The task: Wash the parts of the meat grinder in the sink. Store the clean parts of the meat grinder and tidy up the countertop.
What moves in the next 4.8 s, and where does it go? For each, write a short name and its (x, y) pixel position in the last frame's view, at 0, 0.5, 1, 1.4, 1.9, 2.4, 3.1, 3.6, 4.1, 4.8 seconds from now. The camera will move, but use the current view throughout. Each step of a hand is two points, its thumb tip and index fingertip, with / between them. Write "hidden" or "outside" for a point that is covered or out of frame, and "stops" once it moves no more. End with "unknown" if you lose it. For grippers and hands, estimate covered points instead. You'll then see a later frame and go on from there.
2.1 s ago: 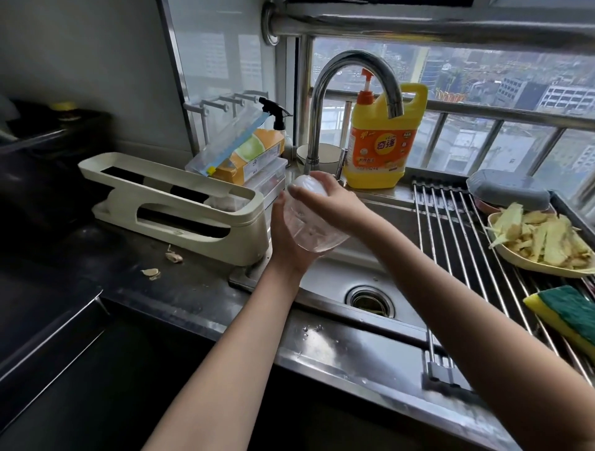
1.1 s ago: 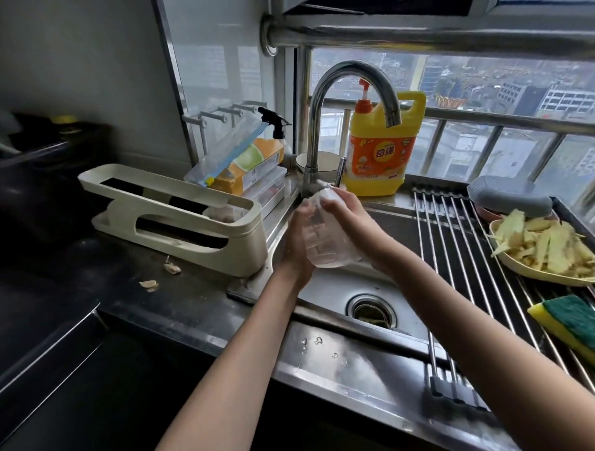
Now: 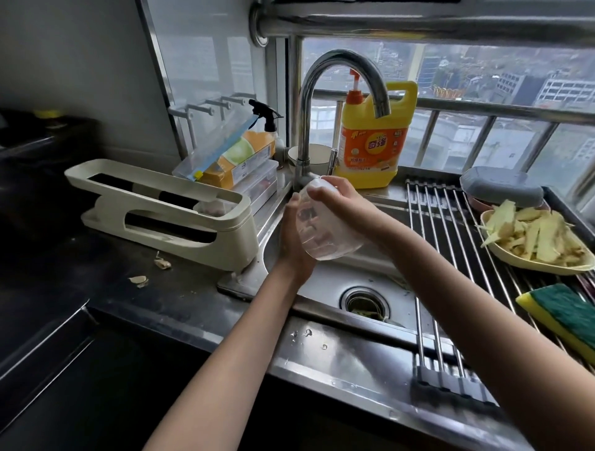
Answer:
clear meat grinder bowl with white lid: (325, 223) (320, 225) (326, 226) (349, 213) (326, 223) (60, 226) hidden hidden hidden hidden
left hand: (301, 194)/(320, 194) (301, 197)/(325, 199) (311, 200)/(322, 201) (298, 204)/(307, 205) (333, 201)/(305, 209) outside/(87, 217) unknown
right hand: (306, 191)/(317, 178) (300, 209)/(306, 177) (319, 191)/(318, 203) (323, 204)/(346, 174) (347, 174)/(340, 177) (78, 229)/(94, 149) unknown

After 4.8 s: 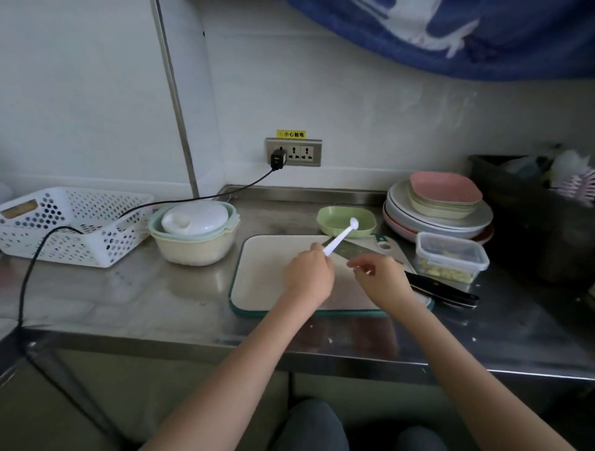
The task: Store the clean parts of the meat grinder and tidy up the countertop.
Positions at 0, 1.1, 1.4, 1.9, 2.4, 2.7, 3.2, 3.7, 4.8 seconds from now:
small white plastic spoon: (340, 237) (153, 216) hidden hidden hidden hidden hidden hidden hidden
green plastic dish: (346, 220) (346, 220) (346, 220) (346, 221) (319, 211) (238, 222) (60, 189) (50, 222) (85, 220)
left hand: (322, 251)/(316, 256) (137, 219)/(132, 224) (159, 218)/(163, 227) (258, 240)/(260, 228) (292, 206)/(283, 219) (205, 216)/(197, 214) (6, 180)/(10, 183) (24, 207)/(16, 207) (185, 176)/(183, 168)
right hand: (358, 268)/(346, 264) (256, 249)/(242, 242) (273, 254)/(275, 240) (370, 232)/(366, 224) (337, 236)/(336, 233) (267, 238)/(259, 229) (93, 191)/(79, 195) (58, 215)/(56, 218) (355, 258)/(362, 245)

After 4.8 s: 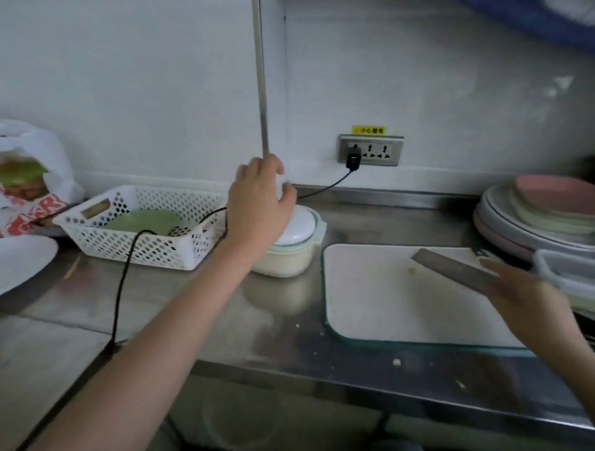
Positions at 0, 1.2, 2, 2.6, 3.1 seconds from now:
clear rectangular food container: (567, 276) (586, 283) (412, 217) (422, 219) (422, 219)
white cutting board with green rim: (423, 296) (423, 296) (423, 296) (395, 297) (397, 301)
left hand: (283, 183)/(278, 173) (446, 315)/(415, 270) (389, 261)/(359, 251) (376, 264)/(348, 257) (370, 275)/(350, 263)
right hand: (477, 283)/(478, 265) (570, 303)/(576, 255) (408, 219)/(412, 201) (472, 256)/(466, 250) (510, 298)/(520, 286)

